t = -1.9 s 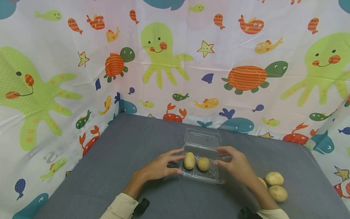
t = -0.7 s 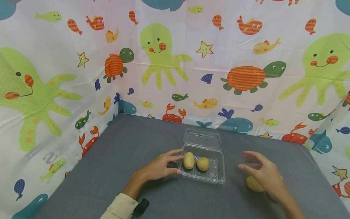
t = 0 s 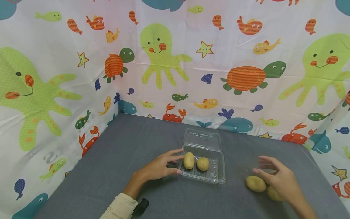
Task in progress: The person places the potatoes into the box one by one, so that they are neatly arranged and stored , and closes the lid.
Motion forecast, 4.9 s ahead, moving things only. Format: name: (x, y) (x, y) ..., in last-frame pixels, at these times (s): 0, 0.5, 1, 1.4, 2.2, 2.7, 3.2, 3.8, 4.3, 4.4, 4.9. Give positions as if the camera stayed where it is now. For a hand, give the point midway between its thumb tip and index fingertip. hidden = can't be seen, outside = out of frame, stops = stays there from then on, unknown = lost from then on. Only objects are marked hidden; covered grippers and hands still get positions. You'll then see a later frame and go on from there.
yellow potato: (273, 178) (273, 178) (273, 178) (273, 178) (273, 177) (273, 177) (272, 176) (272, 176) (273, 175) (272, 174) (271, 170)
right hand: (255, 163) (266, 166) (273, 169) (275, 171) (272, 173) (270, 174) (269, 173) (269, 174) (270, 172) (270, 171) (269, 167)

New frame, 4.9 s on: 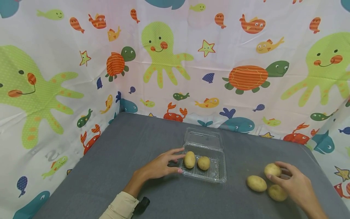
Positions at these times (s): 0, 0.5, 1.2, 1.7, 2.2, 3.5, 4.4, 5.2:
yellow potato: (272, 170) (268, 166) (256, 160) (249, 158) (240, 157) (225, 158) (220, 159) (217, 160)
right hand: (271, 167) (266, 164) (254, 159) (247, 157) (239, 156) (224, 156) (219, 158) (216, 158)

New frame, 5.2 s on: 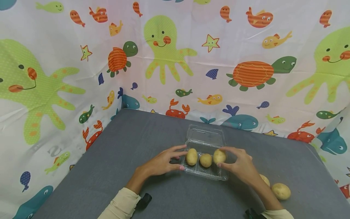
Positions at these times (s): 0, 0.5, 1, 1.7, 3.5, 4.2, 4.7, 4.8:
right hand: (218, 156) (217, 157) (215, 159) (215, 159) (234, 159) (242, 160) (248, 163) (248, 163)

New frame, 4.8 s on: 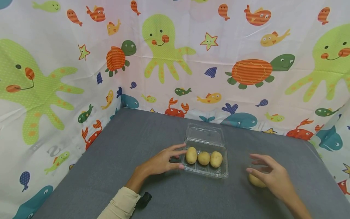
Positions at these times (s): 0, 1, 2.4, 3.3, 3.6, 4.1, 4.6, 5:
right hand: (248, 161) (253, 164) (255, 171) (255, 175) (255, 176) (254, 175) (253, 174) (252, 172)

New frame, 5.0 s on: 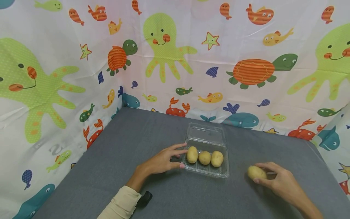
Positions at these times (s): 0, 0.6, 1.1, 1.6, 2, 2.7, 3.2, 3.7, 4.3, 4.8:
oval yellow potato: (256, 173) (253, 168) (250, 165) (243, 161) (238, 159) (227, 157) (220, 156) (214, 157) (207, 158) (203, 159)
right hand: (253, 172) (249, 166) (246, 163) (241, 160) (236, 157) (225, 155) (219, 155) (212, 156) (207, 156) (201, 158)

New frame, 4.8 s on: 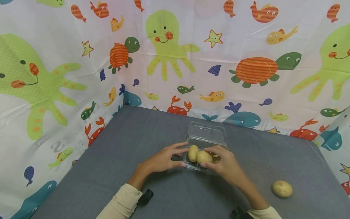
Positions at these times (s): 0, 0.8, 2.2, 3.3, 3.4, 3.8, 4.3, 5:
oval yellow potato: (205, 158) (197, 159) (193, 159) stops
right hand: (202, 157) (196, 158) (193, 156) (195, 158) (195, 158) (195, 159) (197, 159) (211, 157)

